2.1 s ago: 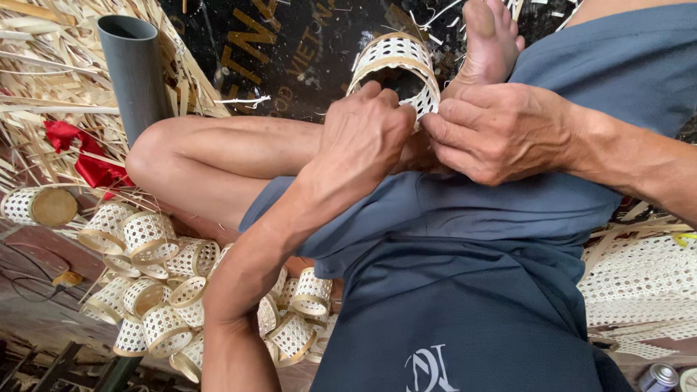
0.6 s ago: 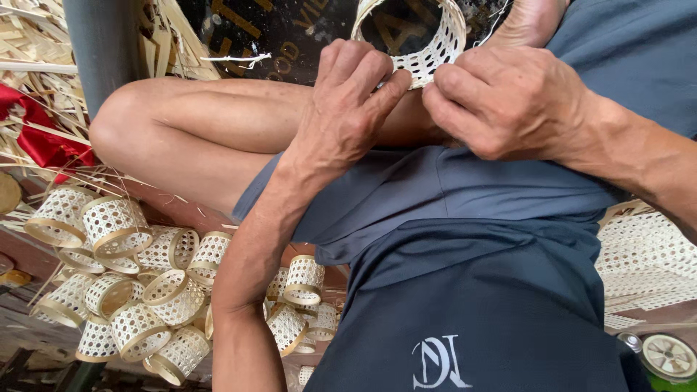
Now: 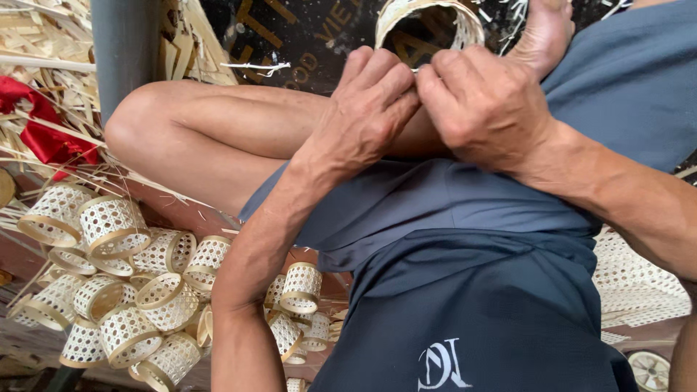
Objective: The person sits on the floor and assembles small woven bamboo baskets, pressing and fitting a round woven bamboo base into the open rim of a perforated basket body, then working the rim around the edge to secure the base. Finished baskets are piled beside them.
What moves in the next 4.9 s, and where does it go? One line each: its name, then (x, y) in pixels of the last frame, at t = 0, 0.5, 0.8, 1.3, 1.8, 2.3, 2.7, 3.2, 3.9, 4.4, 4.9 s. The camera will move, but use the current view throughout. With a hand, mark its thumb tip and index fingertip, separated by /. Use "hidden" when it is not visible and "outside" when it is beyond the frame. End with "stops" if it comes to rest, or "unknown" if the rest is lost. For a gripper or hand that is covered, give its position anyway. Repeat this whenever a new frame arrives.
perforated woven bamboo basket body: (429, 30) outside outside outside outside outside outside (358, 10) (346, 19) (325, 20) outside
left hand: (411, 114)/(418, 91) (389, 78)/(398, 43) (412, 76)/(424, 38) (410, 34)/outside (398, 12)/outside outside (359, 15)/outside (352, 73)/(370, 60) (338, 83)/(354, 69) (316, 84)/(335, 68) (326, 9)/outside
right hand: (433, 97)/(432, 68) (443, 48)/(446, 40) (467, 48)/(463, 35) (453, 8)/outside outside outside outside outside (380, 10)/outside (369, 60)/(362, 34) (355, 2)/outside

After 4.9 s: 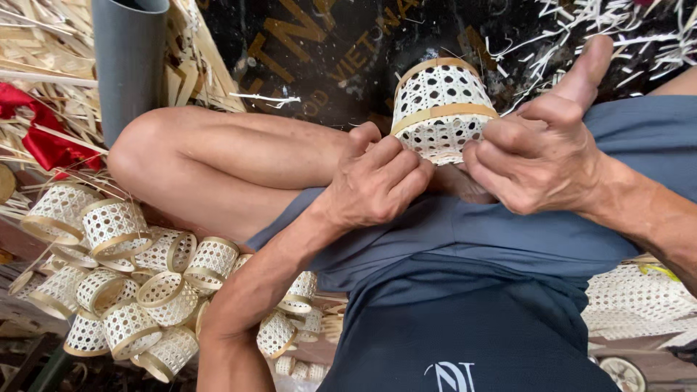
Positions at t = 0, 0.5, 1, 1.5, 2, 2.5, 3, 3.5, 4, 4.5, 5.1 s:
perforated woven bamboo basket body: (441, 110) (461, 112) (459, 113) (424, 128) (419, 143) (411, 144) (404, 152) (392, 150) (382, 126) (370, 100) (335, 114)
left hand: (421, 175)/(422, 162) (445, 171)/(463, 143) (441, 168)/(461, 143) (414, 181)/(431, 158) (403, 185)/(425, 177) (407, 184)/(418, 180) (402, 189)/(406, 186) (371, 186)/(378, 176) (358, 172)/(360, 165) (343, 151)/(349, 139) (314, 112)/(293, 89)
right hand: (442, 155)/(477, 134) (526, 161)/(515, 147) (440, 179)/(509, 128) (461, 187)/(463, 171) (493, 93)/(491, 105) (513, 78)/(507, 98) (425, 187)/(422, 179) (408, 187)/(410, 177) (401, 153)/(401, 141) (406, 143)/(390, 130) (349, 91)/(370, 97)

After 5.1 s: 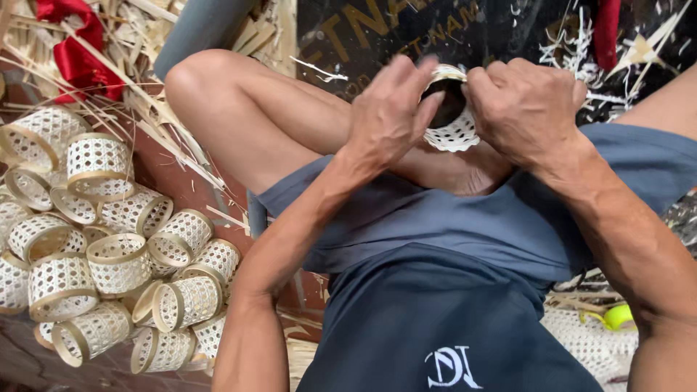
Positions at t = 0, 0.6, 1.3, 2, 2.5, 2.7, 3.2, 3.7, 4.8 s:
perforated woven bamboo basket body: (450, 108) (446, 138) (437, 128) (433, 138) (447, 127) (457, 110) (465, 102) (459, 110) (429, 77)
left hand: (434, 96)/(427, 58) (416, 123)/(420, 94) (429, 97)/(419, 94) (415, 173)/(411, 156) (432, 126)/(430, 107) (418, 85)/(420, 87) (421, 128)/(418, 79) (414, 121)/(416, 75) (388, 93)/(377, 57)
right hand: (467, 91)/(492, 101) (453, 113)/(469, 108) (467, 125)/(466, 117) (475, 166)/(476, 146) (475, 136)/(477, 122) (501, 86)/(497, 82) (517, 53)/(510, 75) (509, 48)/(498, 69) (485, 40)/(486, 28)

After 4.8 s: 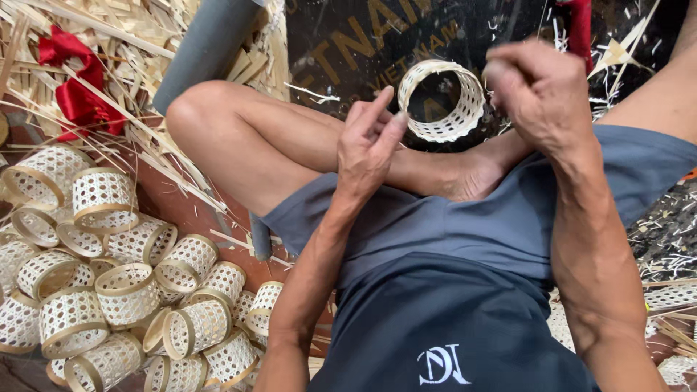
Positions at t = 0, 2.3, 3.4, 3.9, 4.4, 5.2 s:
perforated woven bamboo basket body: (440, 101) (450, 116) (462, 123) (466, 114) (467, 115) (488, 116)
round woven bamboo base: hidden outside (462, 125) (465, 119) (466, 117) (488, 118)
left hand: (404, 118)/(392, 87) (415, 122)/(413, 97) (427, 136)/(428, 100) (452, 142)/(429, 87) (455, 136)/(431, 91) (464, 136)/(464, 77)
right hand: (490, 71)/(489, 60) outside (480, 131)/(497, 104) (473, 129)/(499, 97) (466, 133)/(495, 97) (494, 107)/(516, 66)

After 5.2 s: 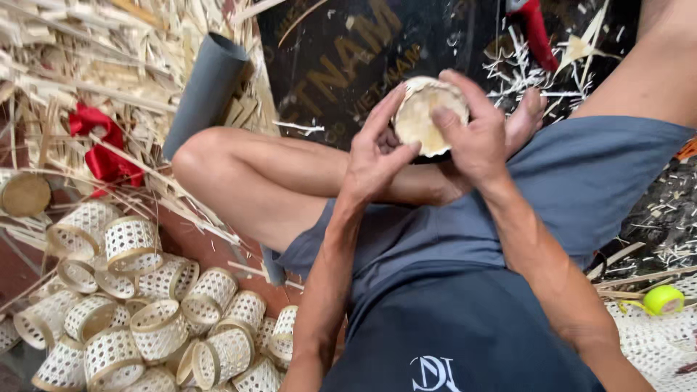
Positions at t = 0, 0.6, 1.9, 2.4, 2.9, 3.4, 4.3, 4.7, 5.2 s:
perforated woven bamboo basket body: (429, 117) (434, 117) (436, 129) (439, 129) (439, 134) (439, 140) (439, 146) (433, 136) (435, 131)
round woven bamboo base: (429, 119) (434, 122) (435, 134) (439, 136) (439, 142) (439, 147) (440, 152) (434, 141) (436, 138)
left hand: (412, 138)/(401, 85) (409, 143)/(403, 98) (423, 114)/(417, 94) (431, 119)/(426, 100) (431, 119)/(430, 102) (427, 123)/(425, 103) (430, 123)/(426, 111) (413, 151)/(395, 121) (418, 159)/(403, 116)
right hand: (430, 108)/(444, 68) (450, 97)/(456, 74) (438, 113)/(445, 93) (440, 109)/(439, 91) (439, 116)/(441, 102) (440, 118)/(440, 104) (437, 113)/(439, 112) (462, 133)/(465, 111) (449, 155)/(459, 105)

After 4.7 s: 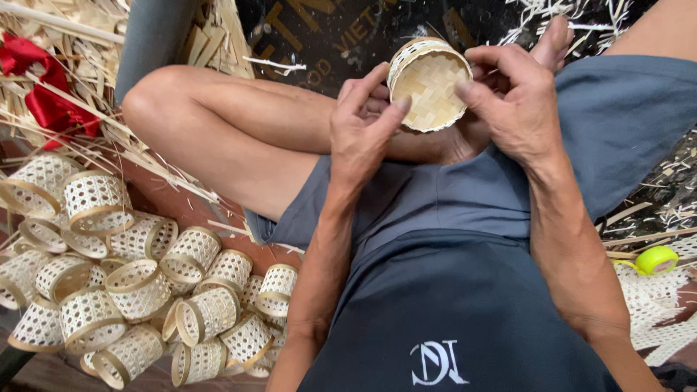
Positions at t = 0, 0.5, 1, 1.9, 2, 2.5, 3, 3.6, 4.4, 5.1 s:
perforated woven bamboo basket body: (429, 85) (432, 78) (417, 63) (424, 62) (420, 43) (420, 43) (429, 30) (422, 106) (417, 108) (424, 98)
round woven bamboo base: (430, 91) (432, 87) (418, 69) (425, 70) (421, 48) (421, 48) (433, 30) hidden hidden (429, 110)
left hand: (404, 102)/(385, 66) (411, 113)/(395, 60) (384, 85)/(353, 36) (368, 51)/outside (332, 45)/outside (326, 52)/outside (362, 22)/outside (416, 146)/(412, 121) (396, 139)/(395, 129) (390, 86)/(383, 73)
right hand: (462, 81)/(468, 54) (446, 108)/(462, 45) (492, 45)/(490, 25) (467, 34)/(441, 1) (495, 28)/outside outside outside (459, 138)/(461, 113) (446, 132)/(452, 120) (444, 82)/(449, 47)

